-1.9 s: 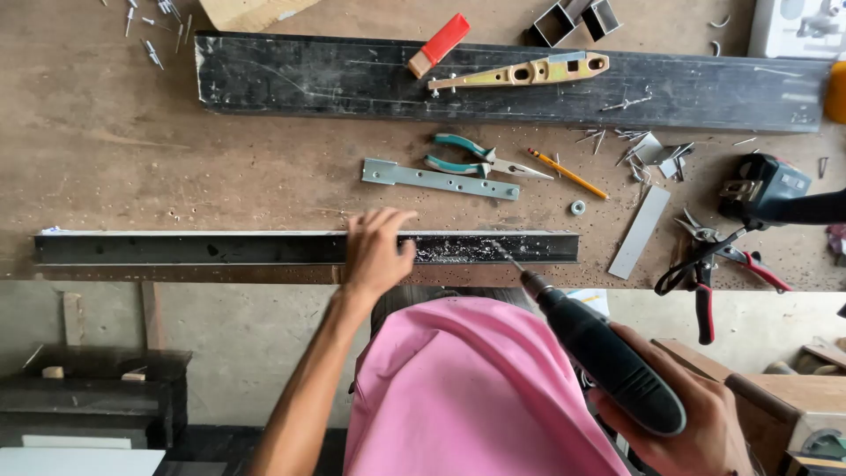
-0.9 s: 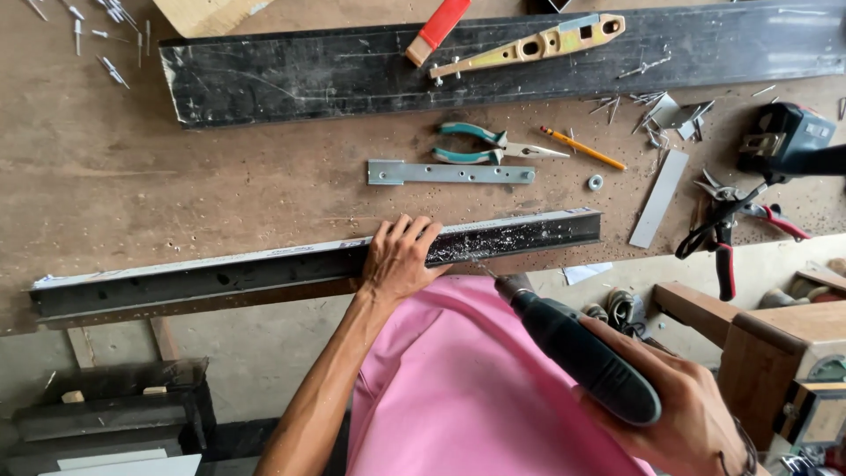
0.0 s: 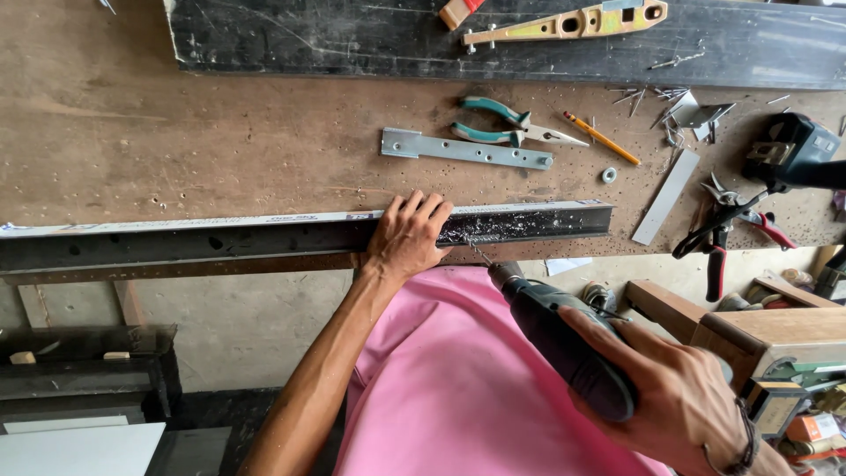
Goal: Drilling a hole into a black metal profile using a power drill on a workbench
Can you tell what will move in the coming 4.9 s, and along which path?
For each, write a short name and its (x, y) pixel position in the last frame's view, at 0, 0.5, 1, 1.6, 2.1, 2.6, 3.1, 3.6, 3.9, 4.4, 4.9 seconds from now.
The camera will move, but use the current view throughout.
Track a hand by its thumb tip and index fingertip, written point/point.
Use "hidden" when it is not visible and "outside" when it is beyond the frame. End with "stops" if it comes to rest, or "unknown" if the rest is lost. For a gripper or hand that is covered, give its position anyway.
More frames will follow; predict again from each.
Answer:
power drill: (571, 344) (600, 306) (611, 278) (596, 262) (621, 324) (597, 338) (589, 333) (605, 303) (638, 311) (621, 327) (596, 327)
left hand: (450, 252)/(447, 208) (449, 251)/(444, 209) (470, 255)/(444, 211) (450, 241)/(447, 214) (444, 249)/(446, 219) stops
right hand: (579, 388)/(572, 306) (606, 341)/(597, 270) (618, 314)/(601, 251) (611, 296)/(592, 241) (626, 360)/(619, 287) (599, 375)/(593, 302) (594, 368)/(584, 297) (612, 338)/(601, 268) (642, 354)/(636, 273) (624, 360)/(616, 287) (609, 366)/(590, 292)

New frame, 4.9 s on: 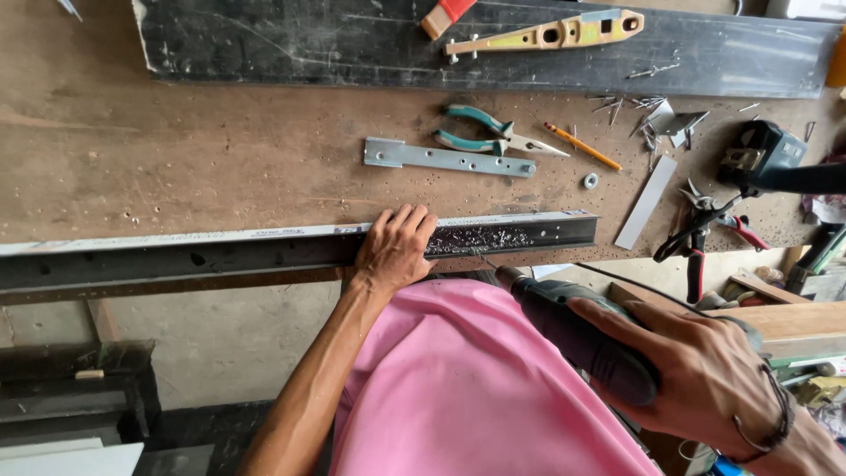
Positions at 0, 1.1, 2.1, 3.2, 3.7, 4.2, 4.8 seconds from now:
power drill: (584, 337) (624, 273) (600, 284) (623, 335) (619, 338) (631, 300) (639, 285)
long narrow black metal profile: (299, 249) (322, 250) (302, 253) stops
left hand: (431, 259)/(430, 223) (467, 270)/(435, 223) (431, 259)/(434, 226) (442, 263)/(433, 229) (445, 264)/(433, 229) (444, 263)/(435, 228) (429, 249)/(435, 228)
right hand: (599, 376)/(578, 302) (640, 306)/(615, 250) (612, 318)/(596, 263) (629, 369)/(619, 300) (630, 372)/(612, 301) (636, 336)/(624, 270) (650, 323)/(638, 265)

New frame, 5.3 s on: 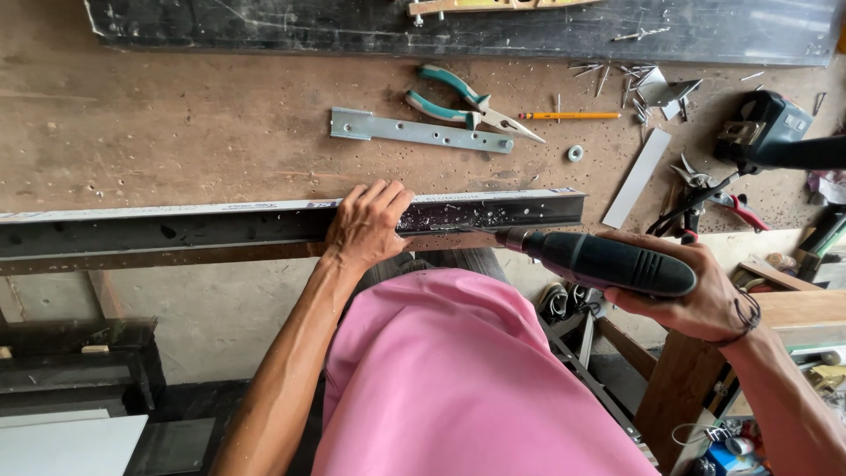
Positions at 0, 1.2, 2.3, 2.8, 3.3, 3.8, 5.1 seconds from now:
power drill: (608, 263) (605, 257) (601, 289) (584, 277) (600, 256) (608, 248) (615, 253)
left hand: (409, 227)/(408, 202) (432, 230)/(410, 199) (429, 240)/(409, 202) (439, 241)/(406, 201) (439, 241)/(411, 195) (442, 242)/(412, 194) (446, 241)/(417, 192)
right hand: (613, 302)/(608, 236) (612, 296)/(607, 231) (606, 325)/(598, 253) (594, 314)/(580, 242) (606, 293)/(598, 231) (614, 283)/(601, 224) (623, 292)/(611, 230)

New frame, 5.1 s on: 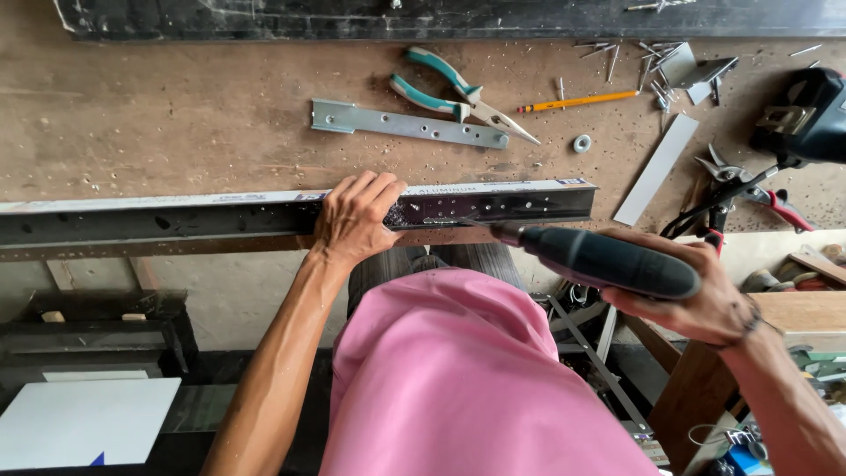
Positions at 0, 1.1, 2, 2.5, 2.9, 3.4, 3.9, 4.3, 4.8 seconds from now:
power drill: (608, 262) (558, 304) (578, 259) (587, 254) (584, 252) (593, 256) (588, 258) (588, 257) (593, 263)
left hand: (428, 242)/(402, 188) (395, 229)/(372, 190) (385, 230)/(375, 184) (400, 237)/(373, 185) stops
right hand: (613, 305)/(606, 235) (563, 345)/(554, 267) (581, 299)/(575, 229) (587, 292)/(580, 226) (583, 289)/(576, 227) (593, 294)/(587, 228) (589, 292)/(583, 231) (586, 290)/(585, 230) (590, 298)/(587, 235)

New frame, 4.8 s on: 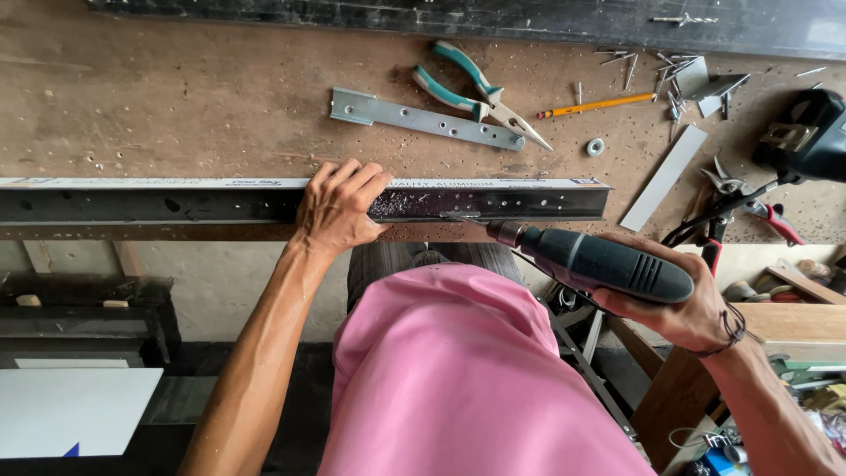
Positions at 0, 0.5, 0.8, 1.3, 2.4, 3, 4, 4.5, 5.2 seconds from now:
power drill: (605, 266) (584, 283) (569, 289) (576, 283) (521, 293) (513, 295) (503, 291) (523, 283) (576, 271)
long narrow black metal profile: (271, 202) (273, 199) (275, 198) (276, 199) (279, 197) (302, 189) stops
left hand: (416, 229)/(387, 181) (390, 216)/(390, 175) (390, 214)/(387, 179) (389, 210)/(390, 177) (390, 211)/(390, 183) (400, 200)/(401, 182) (412, 204)/(402, 176) (407, 198)/(398, 178) (403, 196)/(403, 170)
right hand: (601, 300)/(600, 238) (581, 319)/(592, 255) (567, 324)/(574, 261) (574, 319)/(581, 254) (533, 334)/(525, 262) (521, 330)/(521, 260) (504, 327)/(508, 263) (525, 315)/(532, 253) (578, 311)/(592, 245)

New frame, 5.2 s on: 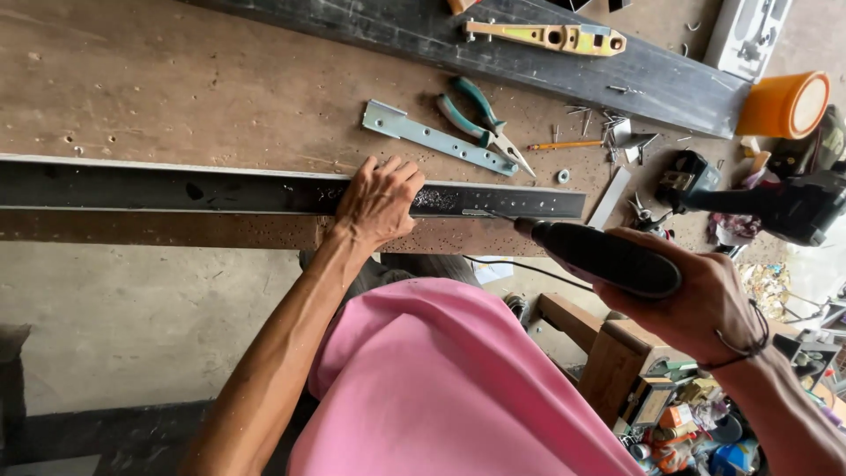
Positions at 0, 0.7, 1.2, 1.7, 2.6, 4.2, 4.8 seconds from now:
power drill: (605, 259) (605, 251) (601, 256) (583, 255) (747, 321) hidden (620, 460)
long narrow black metal profile: (308, 194) (305, 194) (306, 192) (304, 192) (303, 192) outside outside
left hand: (409, 210)/(414, 186) (414, 213)/(411, 185) (415, 211)/(410, 186) (417, 216)/(410, 186) (409, 214)/(412, 176) (185, 398)/(168, 383) (179, 434)/(176, 402)
right hand: (611, 291)/(617, 238) (615, 284)/(618, 229) (608, 284)/(612, 229) (587, 288)/(589, 230) (734, 353)/(765, 297) unknown

